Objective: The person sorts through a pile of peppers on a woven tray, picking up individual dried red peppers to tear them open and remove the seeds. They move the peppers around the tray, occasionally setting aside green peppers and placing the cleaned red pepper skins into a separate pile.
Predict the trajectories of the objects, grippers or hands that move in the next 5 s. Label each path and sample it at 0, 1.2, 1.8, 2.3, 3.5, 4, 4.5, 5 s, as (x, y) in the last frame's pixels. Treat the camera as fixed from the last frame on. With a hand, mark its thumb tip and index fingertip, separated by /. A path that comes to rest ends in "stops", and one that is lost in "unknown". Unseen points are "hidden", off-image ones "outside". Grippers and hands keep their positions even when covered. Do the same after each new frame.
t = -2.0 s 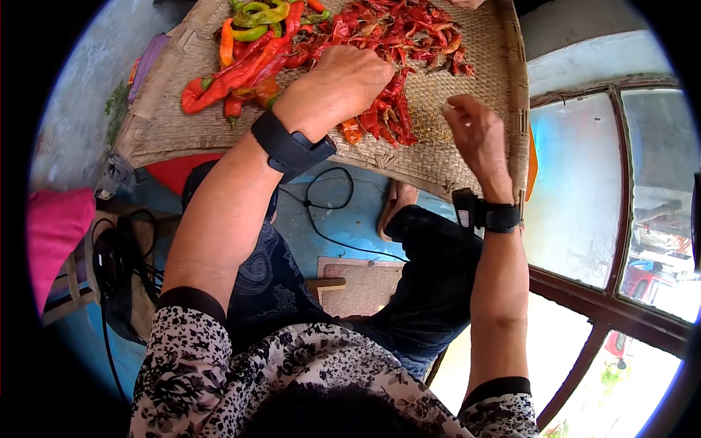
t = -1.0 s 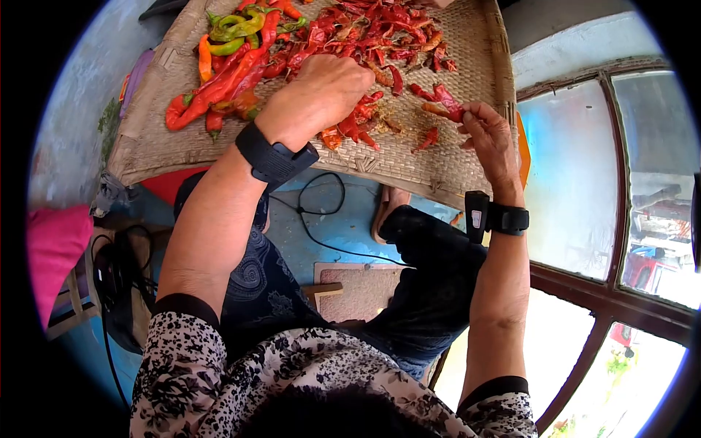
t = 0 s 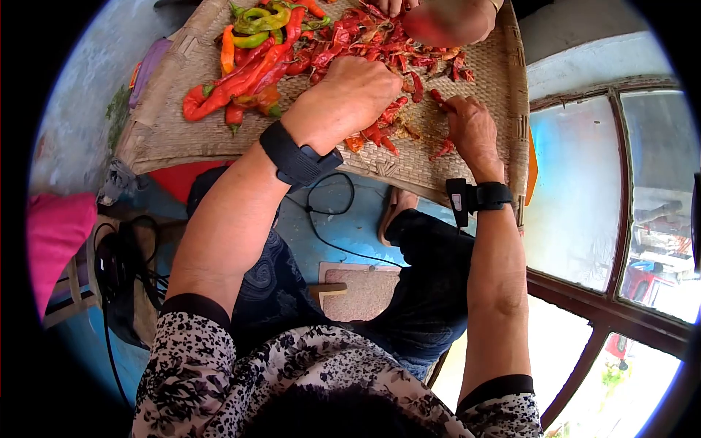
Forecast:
small dried red pepper piece: (444, 148) (467, 132) hidden hidden hidden hidden hidden hidden
thin dried red pepper: (437, 97) (437, 97) (456, 108) hidden hidden hidden hidden hidden
left hand: (371, 87)/(377, 87) (379, 88)/(377, 90) (371, 85)/(373, 87) (355, 83)/(357, 85) (376, 84)/(373, 84) (389, 84)/(404, 74) (305, 111)/(332, 77) (360, 107)/(366, 98)
right hand: (450, 111)/(450, 98) (464, 136)/(461, 128) (464, 108)/(461, 104) (470, 102)/(479, 86) (508, 129)/(523, 110) (461, 115)/(463, 107) (511, 134)/(521, 120) (433, 125)/(431, 121)

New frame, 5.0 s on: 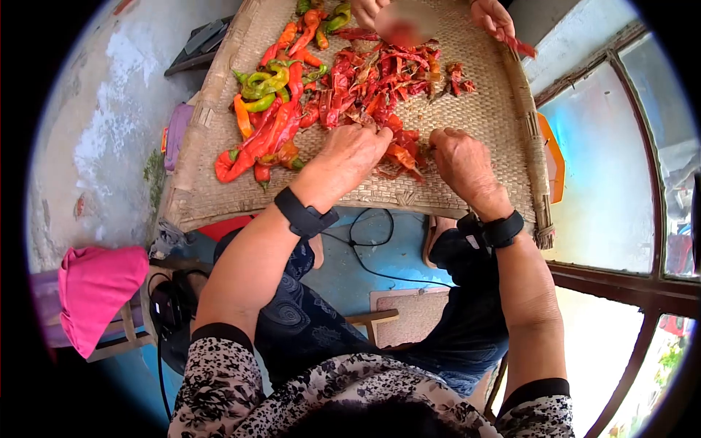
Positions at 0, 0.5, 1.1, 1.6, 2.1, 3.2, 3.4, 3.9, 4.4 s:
broad orange-red dried pepper: (403, 140) (448, 141) (427, 124) (407, 121) (416, 122) (410, 136) stops
long thin dried red pepper: hidden hidden hidden (462, 142) (462, 142) (462, 142) (450, 139) (451, 140) (580, 134)
left hand: (371, 144)/(374, 136) (431, 140)/(440, 121) (412, 117)/(415, 101) (390, 116)/(389, 100) (398, 119)/(394, 105) (389, 131)/(389, 116) (392, 128)/(392, 114) (396, 129)/(397, 116) (390, 125)/(388, 115)
right hand: (441, 146)/(438, 143) (554, 110)/(554, 103) (442, 140)/(444, 122) (485, 123)/(483, 117) (566, 143)/(579, 128) (478, 145)/(485, 138) (464, 148)/(470, 143) (458, 150)/(462, 143) (570, 134)/(580, 126)

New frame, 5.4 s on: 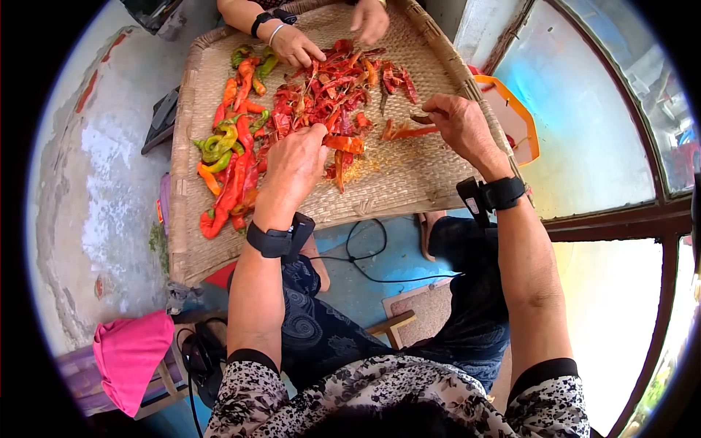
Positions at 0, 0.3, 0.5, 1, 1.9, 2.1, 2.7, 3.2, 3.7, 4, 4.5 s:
broad orange-red dried pepper: (344, 143) (350, 141) (351, 143) (337, 142) (334, 147) (335, 147) (318, 151) (321, 151) (317, 151) (325, 146) (348, 126)
brownish dried pepper scrap: (422, 118) (490, 79) hidden hidden hidden hidden hidden hidden hidden hidden hidden
tapered dried red pepper: (414, 132) (414, 132) (414, 132) (405, 117) hidden hidden hidden hidden hidden hidden hidden
short dried red pepper: hidden hidden hidden hidden (369, 119) (367, 120) (466, 69) hidden hidden hidden hidden
left hand: (324, 146)/(318, 136) (328, 144)/(326, 131) (328, 146)/(325, 134) (316, 146)/(311, 133) (311, 151)/(309, 136) (311, 151)/(309, 135) (296, 157)/(292, 144) (299, 155)/(295, 143) (294, 157)/(290, 146) (304, 153)/(299, 140) (334, 135)/(326, 127)
right hand: (434, 109)/(429, 108) (501, 81)/(498, 72) (464, 102)/(466, 97) (437, 109)/(432, 103) (445, 101)/(446, 86) (385, 120)/(388, 107) (475, 82)/(483, 81) (379, 134)/(369, 118) (443, 83)/(448, 77) (476, 98)/(479, 85) (354, 149)/(358, 138)

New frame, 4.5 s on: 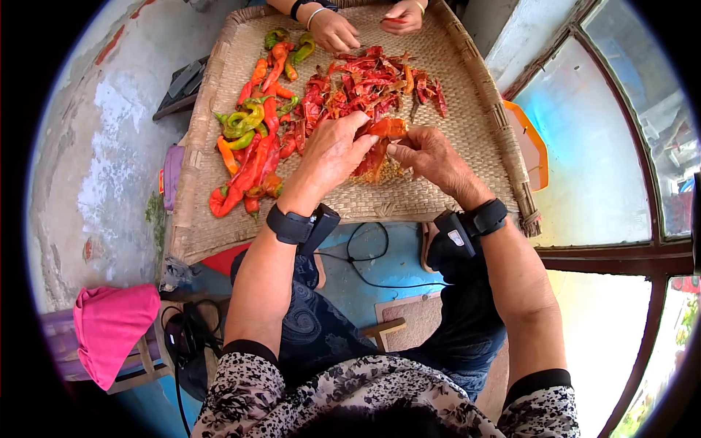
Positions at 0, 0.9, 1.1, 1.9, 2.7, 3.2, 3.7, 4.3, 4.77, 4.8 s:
broad orange-red dried pepper: (386, 128) (372, 108) (396, 117) hidden hidden hidden hidden hidden hidden hidden
dried red pepper: hidden hidden hidden hidden hidden hidden (398, 143) (522, 112) hidden hidden
small dark dried pepper: hidden hidden hidden hidden hidden hidden hidden hidden (411, 131) (437, 137)
left hand: (371, 134)/(363, 125) (375, 122)/(369, 122) (393, 134)/(385, 131) (387, 119)/(391, 114) (328, 111)/(309, 94) (378, 134)/(384, 118) (364, 119)/(360, 114) (357, 114)/(352, 109) (387, 133)/(387, 118) (383, 129)/(383, 113)
right hand: (388, 151)/(390, 142) (534, 126)/(545, 113) (428, 141)/(439, 118) (510, 104)/(500, 103) (550, 120)/(540, 119) (431, 126)/(433, 123) (399, 154)/(410, 152) (529, 119)/(538, 111) (429, 138)/(432, 133) (433, 135)/(437, 131)

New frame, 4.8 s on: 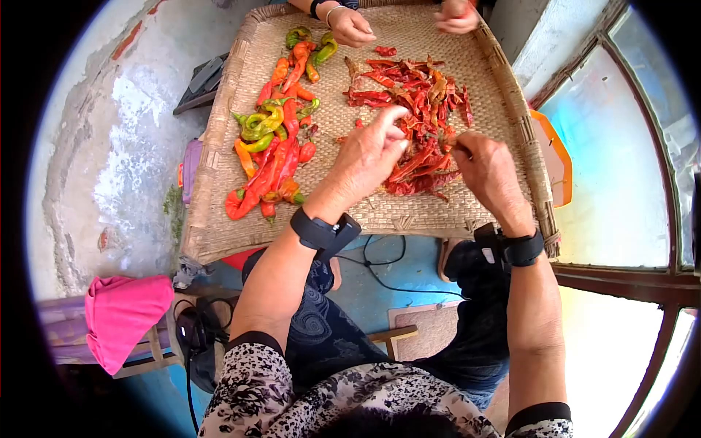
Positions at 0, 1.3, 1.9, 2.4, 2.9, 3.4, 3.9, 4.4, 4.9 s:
dried red pepper skin: hidden hidden hidden (409, 147) (418, 156) (559, 123) hidden hidden hidden
slim dried red pepper: hidden hidden hidden (387, 126) (380, 120) (374, 120) (401, 121) (567, 127) hidden
left hand: (404, 140)/(405, 122) (411, 151)/(411, 141) (368, 155)/(365, 137) (402, 136)/(402, 124) (395, 123)/(394, 118) (391, 125)/(390, 119) (413, 129)/(414, 121) (410, 175)/(414, 151) (419, 143)/(418, 138)
right hand: (457, 148)/(460, 144) (422, 161)/(424, 154) (542, 124)/(550, 115) (400, 151)/(403, 148) (424, 137)/(425, 146) (560, 123)/(550, 124) (411, 164)/(422, 160) (558, 121)/(546, 123) (425, 148)/(427, 157)

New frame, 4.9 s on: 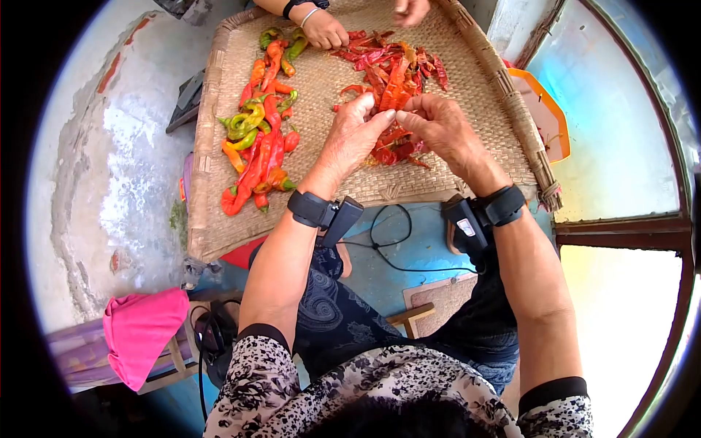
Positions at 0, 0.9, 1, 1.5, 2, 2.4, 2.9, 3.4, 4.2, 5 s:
long orange-red dried pepper: (394, 84) (394, 81) (395, 90) (508, 65) hidden hidden hidden hidden hidden hidden
narrow dried red pepper: hidden hidden hidden (344, 76) (401, 95) hidden hidden hidden hidden hidden
wide dried red pepper: hidden hidden hidden hidden hidden (366, 116) (358, 98) (366, 94) (394, 93) (386, 91)
glossy dark red dried pepper: hidden hidden hidden hidden hidden hidden (401, 99) (394, 90) (418, 94) hidden
left hand: (393, 109)/(392, 106) (390, 106)/(391, 106) (398, 113)/(397, 116) (350, 91)/(356, 92) (398, 117)/(398, 113) (374, 134)/(353, 113) (367, 115)/(361, 97) (368, 99)/(372, 95) (397, 103)/(401, 101) (386, 101)/(389, 94)
right hand: (399, 112)/(405, 121) (450, 77)/(445, 87) (410, 93)/(409, 101) (514, 55)/(503, 60) (407, 94)/(408, 103) (553, 79)/(542, 79) (393, 108)/(396, 122) (394, 97)/(395, 107) (419, 102)/(419, 116) (414, 105)/(414, 105)

